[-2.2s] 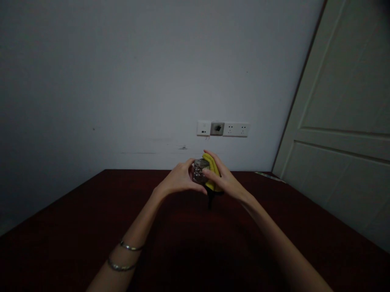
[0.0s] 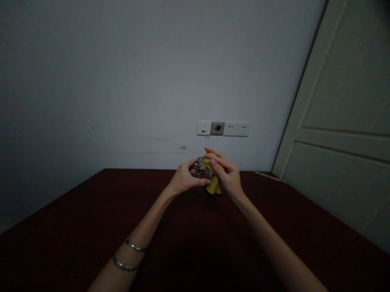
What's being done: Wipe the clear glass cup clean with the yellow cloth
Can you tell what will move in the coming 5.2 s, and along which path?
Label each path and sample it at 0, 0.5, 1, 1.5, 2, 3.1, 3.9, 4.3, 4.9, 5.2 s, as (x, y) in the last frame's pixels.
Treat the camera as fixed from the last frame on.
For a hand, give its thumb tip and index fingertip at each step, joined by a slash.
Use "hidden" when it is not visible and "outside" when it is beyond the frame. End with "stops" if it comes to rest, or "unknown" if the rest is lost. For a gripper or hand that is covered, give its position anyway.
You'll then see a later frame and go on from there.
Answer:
yellow cloth: (213, 178) (211, 172) (213, 173) (218, 169) (213, 175) (216, 168) (219, 175) (219, 173) stops
left hand: (212, 183)/(207, 164) (210, 181)/(207, 170) (211, 175)/(208, 172) (208, 194)/(210, 171) (208, 194)/(205, 169) (213, 189)/(205, 165) (213, 187)/(207, 165) (214, 182)/(208, 164) (214, 182)/(209, 164) (211, 181)/(206, 166)
right hand: (211, 161)/(204, 157) (203, 174)/(196, 171) (206, 183)/(199, 158) (204, 178)/(206, 151) (206, 165)/(200, 155) (207, 166)/(199, 163) (210, 162)/(204, 158) (213, 165)/(206, 159) (213, 162)/(207, 156) (209, 170)/(202, 166)

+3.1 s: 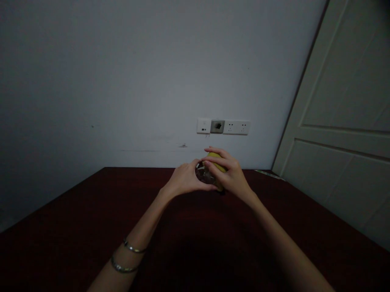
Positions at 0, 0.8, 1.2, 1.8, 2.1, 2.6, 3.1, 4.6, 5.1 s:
clear glass cup: (204, 172) (205, 170) (203, 165) (204, 166) (203, 166) (209, 167) (199, 170) (192, 169) (194, 179)
yellow cloth: (216, 167) (219, 173) (220, 171) (220, 171) (217, 171) (220, 169) (208, 165) (197, 178) (204, 186)
left hand: (214, 188)/(206, 164) (213, 186)/(208, 163) (215, 181)/(208, 162) (215, 181)/(210, 163) (212, 180)/(207, 165) (221, 182)/(214, 161) (194, 156)/(208, 167) (192, 162)/(202, 171) (198, 167)/(202, 177)
right hand: (207, 165)/(199, 162) (211, 161)/(204, 156) (214, 163)/(207, 158) (214, 160)/(208, 155) (209, 169)/(203, 165) (221, 151)/(217, 148) (203, 167)/(202, 151) (200, 191)/(179, 183) (212, 200)/(188, 197)

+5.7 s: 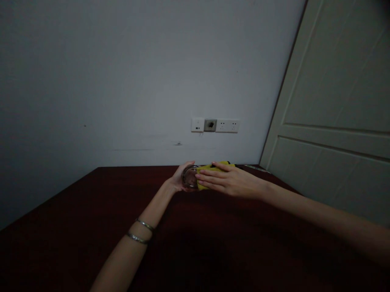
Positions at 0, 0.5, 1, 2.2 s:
yellow cloth: (210, 175) (221, 169) (204, 167) (199, 167)
left hand: (195, 163)/(200, 174) (190, 159)/(203, 173) (192, 165)/(201, 182) (182, 164)/(191, 166)
right hand: (217, 186)/(198, 185) (226, 181)/(217, 152) (205, 180)/(192, 174) (203, 177)/(188, 172)

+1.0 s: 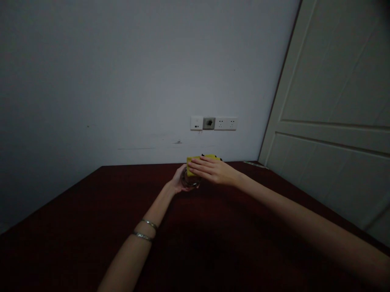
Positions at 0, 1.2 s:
left hand: (190, 163)/(199, 178) (181, 162)/(190, 164)

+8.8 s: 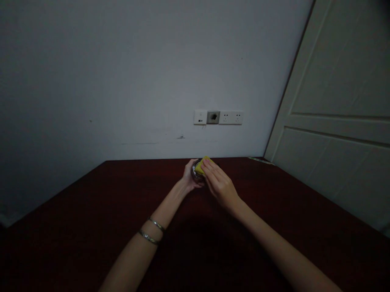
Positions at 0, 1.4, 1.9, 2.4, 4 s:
clear glass cup: (197, 171) (201, 174) (200, 168) (200, 163) (207, 162)
yellow cloth: (203, 166) (206, 164) (212, 167) (206, 169) (201, 169)
left hand: (199, 160)/(205, 167) (198, 159)/(207, 169) (196, 159)/(207, 165) (196, 158)/(209, 156) (203, 155)/(208, 162)
right hand: (206, 178)/(198, 167) (213, 173)/(203, 162) (217, 175)/(210, 161) (212, 183)/(204, 170) (209, 179)/(198, 171)

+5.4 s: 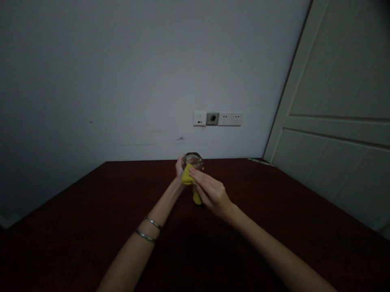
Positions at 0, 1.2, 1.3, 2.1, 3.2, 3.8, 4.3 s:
yellow cloth: (191, 180) (206, 164) (205, 165) (208, 166) (208, 176) (208, 169) (209, 164)
right hand: (198, 184)/(189, 172) (204, 157)/(199, 158) (203, 157)/(200, 157) (204, 158)/(202, 158) (204, 163)/(201, 166) unknown

